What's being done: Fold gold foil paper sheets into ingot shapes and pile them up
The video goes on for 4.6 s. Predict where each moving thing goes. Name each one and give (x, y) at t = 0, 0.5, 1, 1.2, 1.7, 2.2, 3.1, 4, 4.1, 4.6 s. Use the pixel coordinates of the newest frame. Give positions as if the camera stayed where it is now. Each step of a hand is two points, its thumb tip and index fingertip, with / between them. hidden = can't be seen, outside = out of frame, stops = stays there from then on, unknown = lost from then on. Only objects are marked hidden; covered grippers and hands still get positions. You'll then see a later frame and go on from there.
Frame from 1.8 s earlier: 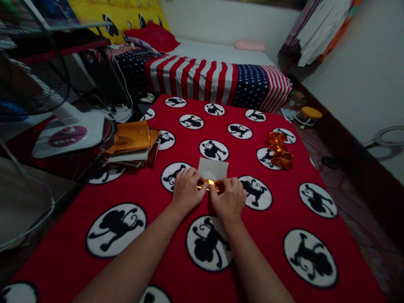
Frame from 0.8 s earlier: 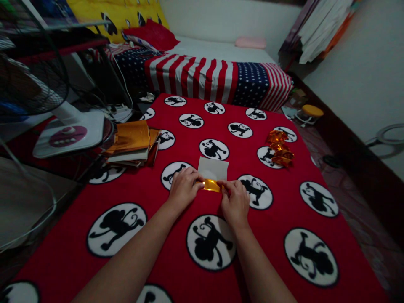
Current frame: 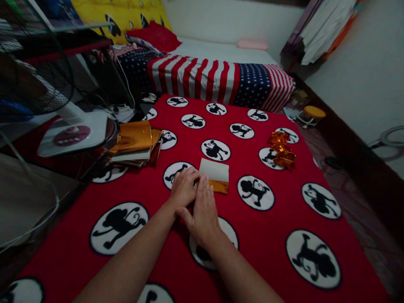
left hand: (201, 180)/(202, 182) (203, 185)/(201, 184) (238, 232)/(241, 192) (236, 226)/(235, 187) (218, 208)/(216, 180) (200, 181)/(198, 169) (203, 179)/(200, 168) (204, 182)/(203, 181) stops
right hand: (175, 208)/(200, 178) (201, 214)/(220, 186) (213, 213)/(214, 190) (215, 212)/(216, 188) (208, 210)/(220, 187) (207, 210)/(220, 187) (222, 184)/(232, 166) (224, 179)/(225, 188) stops

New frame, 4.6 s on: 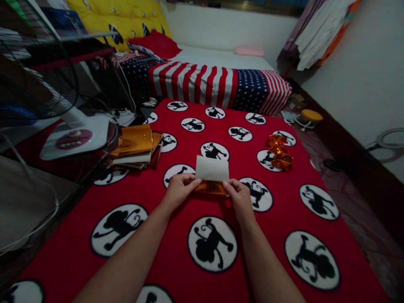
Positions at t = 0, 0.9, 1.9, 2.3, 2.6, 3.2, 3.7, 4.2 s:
left hand: (202, 181)/(202, 183) (199, 181)/(199, 184) (212, 189)/(209, 187) (211, 188)/(209, 186) (204, 186)/(209, 186) (201, 185)/(207, 186) (201, 183)/(205, 185) (192, 182)/(203, 184)
right hand: (224, 182)/(224, 189) (222, 186)/(222, 191) (221, 185)/(220, 188) (215, 187)/(221, 188) (221, 193)/(222, 189) (225, 194)/(223, 190) (179, 212)/(201, 183) (213, 210)/(218, 190)

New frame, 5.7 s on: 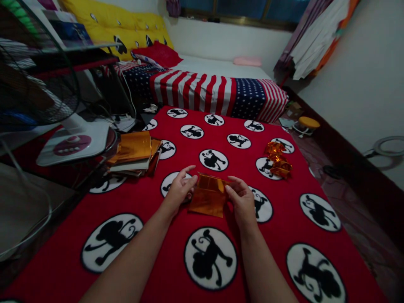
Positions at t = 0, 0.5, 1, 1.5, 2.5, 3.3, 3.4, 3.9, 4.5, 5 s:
left hand: (199, 177)/(195, 168) (206, 188)/(208, 181) (207, 189)/(208, 182) (208, 192)/(208, 183) (203, 186)/(205, 186) (200, 183)/(201, 183) (200, 183)/(200, 183) (200, 183)/(201, 183) (200, 186)/(202, 185) (202, 186)/(202, 187)
right hand: (226, 186)/(229, 179) (220, 190)/(220, 185) (215, 196)/(217, 184) (216, 195)/(216, 185) (223, 188)/(224, 187) (225, 187)/(224, 185) (223, 188)/(224, 185) (223, 188)/(224, 186) (222, 189)/(223, 187) (223, 188)/(228, 185)

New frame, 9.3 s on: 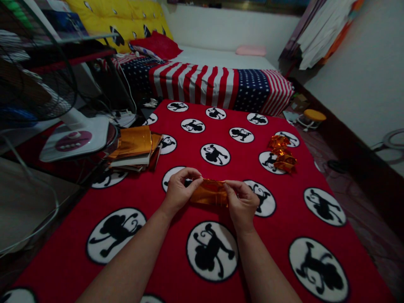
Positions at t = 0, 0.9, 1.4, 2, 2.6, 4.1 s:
gold foil paper sheet with white backing: (210, 193) (206, 201) (209, 197) stops
left hand: (202, 179)/(200, 178) (210, 185)/(211, 187) (209, 185)/(208, 187) (210, 187)/(209, 189) (209, 188)/(207, 188) (203, 185)/(200, 189)
right hand: (226, 184)/(225, 184) (221, 188)/(219, 187) (218, 188)/(224, 180) (221, 186)/(220, 189) (226, 184)/(225, 188) (225, 186)/(222, 188)

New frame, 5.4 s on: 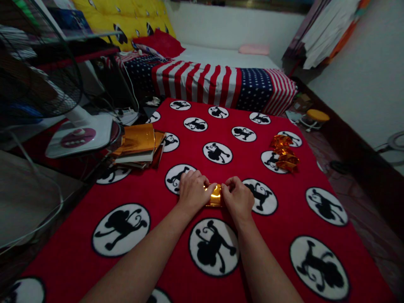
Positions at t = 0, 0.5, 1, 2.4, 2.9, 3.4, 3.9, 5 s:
right hand: (226, 186)/(226, 186) (227, 186)/(227, 186) (227, 185)/(226, 187) (194, 214)/(215, 186) (196, 213)/(216, 185) (187, 215)/(208, 186) (192, 212)/(210, 184) (218, 189)/(223, 191)

